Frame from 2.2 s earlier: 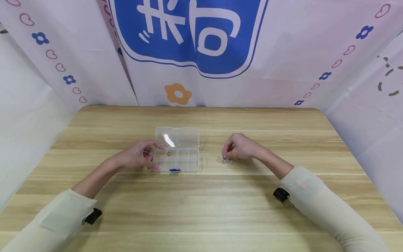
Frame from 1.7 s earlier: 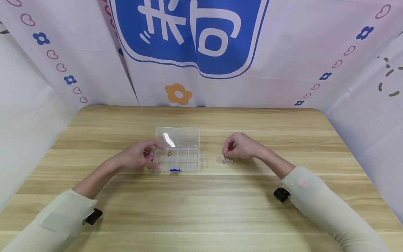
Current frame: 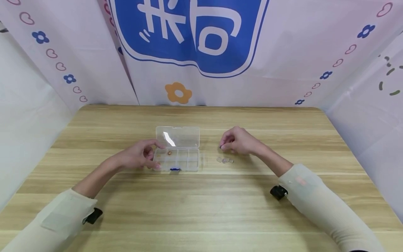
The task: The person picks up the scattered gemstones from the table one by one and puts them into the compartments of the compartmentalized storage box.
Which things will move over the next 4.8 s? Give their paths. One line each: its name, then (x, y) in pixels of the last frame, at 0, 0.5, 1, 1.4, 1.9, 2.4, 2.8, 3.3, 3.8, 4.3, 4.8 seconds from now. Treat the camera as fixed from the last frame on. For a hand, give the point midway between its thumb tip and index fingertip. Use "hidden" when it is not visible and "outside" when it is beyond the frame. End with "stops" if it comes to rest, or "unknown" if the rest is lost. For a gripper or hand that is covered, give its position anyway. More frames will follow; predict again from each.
blue gemstone: (220, 147) (217, 147) (214, 149) (210, 149) (204, 149) (199, 147) (193, 148) (185, 150) (182, 152) (177, 153) (173, 156)
right hand: (216, 148) (214, 148) (210, 151) (206, 150) (201, 150) (195, 148) (189, 149) (181, 152) (179, 154) (174, 154) (170, 157)

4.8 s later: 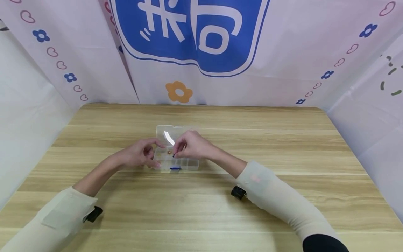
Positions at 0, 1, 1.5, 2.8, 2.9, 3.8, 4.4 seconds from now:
blue gemstone: (173, 155) (168, 162) stops
pale translucent gemstone: hidden hidden hidden (219, 159) (219, 159) (214, 149) (211, 148)
right hand: (170, 157) (170, 156) (190, 152) (212, 158) (212, 159) (211, 150) (207, 148)

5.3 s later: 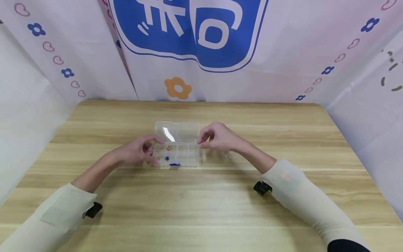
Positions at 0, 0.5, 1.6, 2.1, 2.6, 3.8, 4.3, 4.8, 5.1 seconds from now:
pale translucent gemstone: (198, 143) (196, 144) (190, 144) (187, 144) (184, 144) hidden hidden hidden hidden
right hand: (194, 146) (192, 147) (184, 146) (182, 145) (179, 146) (196, 143) (210, 146) (217, 151) (220, 154)

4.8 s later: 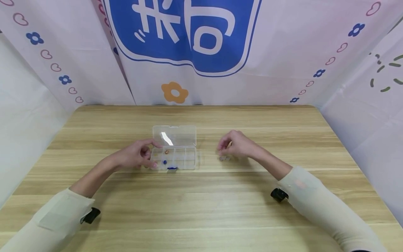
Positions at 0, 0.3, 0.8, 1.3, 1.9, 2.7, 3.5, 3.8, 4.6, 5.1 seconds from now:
clear gemstone: (228, 160) (228, 160) (228, 159) (227, 157) (222, 152) (213, 148) (202, 149) (195, 150) (185, 154) (180, 155)
right hand: (213, 154) (217, 157) (223, 159) (222, 157) (218, 153) (208, 150) (196, 150) (190, 151) (180, 155) (176, 156)

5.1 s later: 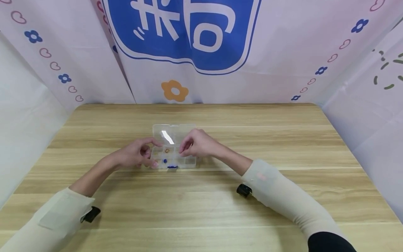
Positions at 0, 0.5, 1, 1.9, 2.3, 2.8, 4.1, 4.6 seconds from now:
pale lilac gemstone: (221, 157) (221, 157) (221, 157) (221, 157) (220, 157) (219, 153) (215, 151) (213, 149)
right hand: (176, 154) (177, 153) (200, 149) (214, 157) (214, 158) (213, 155) (211, 151) (209, 149)

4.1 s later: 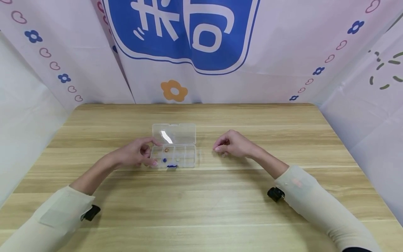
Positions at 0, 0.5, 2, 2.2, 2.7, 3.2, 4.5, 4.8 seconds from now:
pale lilac gemstone: (214, 150) (212, 148) (202, 142) (199, 143) (193, 143) (191, 144) (191, 153) (191, 153)
right hand: (210, 150) (208, 149) (197, 143) (194, 143) (188, 144) (186, 145) (195, 145) (205, 147)

